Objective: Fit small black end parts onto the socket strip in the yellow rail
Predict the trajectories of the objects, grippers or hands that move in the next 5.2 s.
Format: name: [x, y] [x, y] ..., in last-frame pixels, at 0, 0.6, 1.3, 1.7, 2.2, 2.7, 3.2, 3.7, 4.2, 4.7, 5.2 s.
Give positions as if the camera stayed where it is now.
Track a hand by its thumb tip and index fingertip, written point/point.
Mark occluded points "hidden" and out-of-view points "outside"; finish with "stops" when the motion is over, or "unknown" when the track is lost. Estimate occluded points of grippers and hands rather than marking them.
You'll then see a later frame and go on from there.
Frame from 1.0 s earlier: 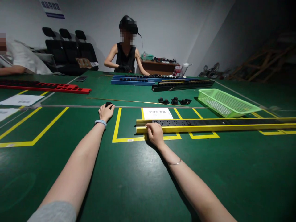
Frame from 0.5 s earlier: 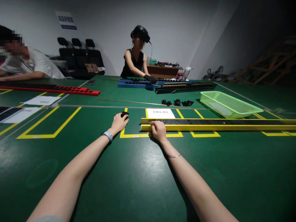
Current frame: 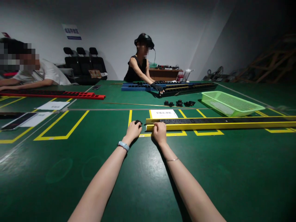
left hand: [142, 127]/[142, 126] [141, 130]/[141, 125] [138, 125]/[137, 122] [140, 126]/[140, 122] [142, 128]/[138, 123] [142, 125]/[136, 118] [143, 126]/[139, 118] [144, 127]/[141, 119] stops

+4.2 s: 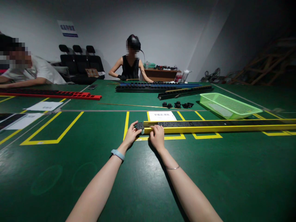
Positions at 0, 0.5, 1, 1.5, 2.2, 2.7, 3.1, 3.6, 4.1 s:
small black socket module: [139, 126] [140, 126] [140, 126] [140, 125] [140, 125] [141, 125] [142, 126] [145, 127] [154, 124]
right hand: [153, 131]/[150, 128] [153, 131]/[150, 128] [153, 131]/[150, 128] [153, 131]/[150, 128] [153, 131]/[150, 128] [154, 131]/[151, 126] [152, 131]/[151, 126] [147, 134]/[146, 126] [152, 131]/[153, 126]

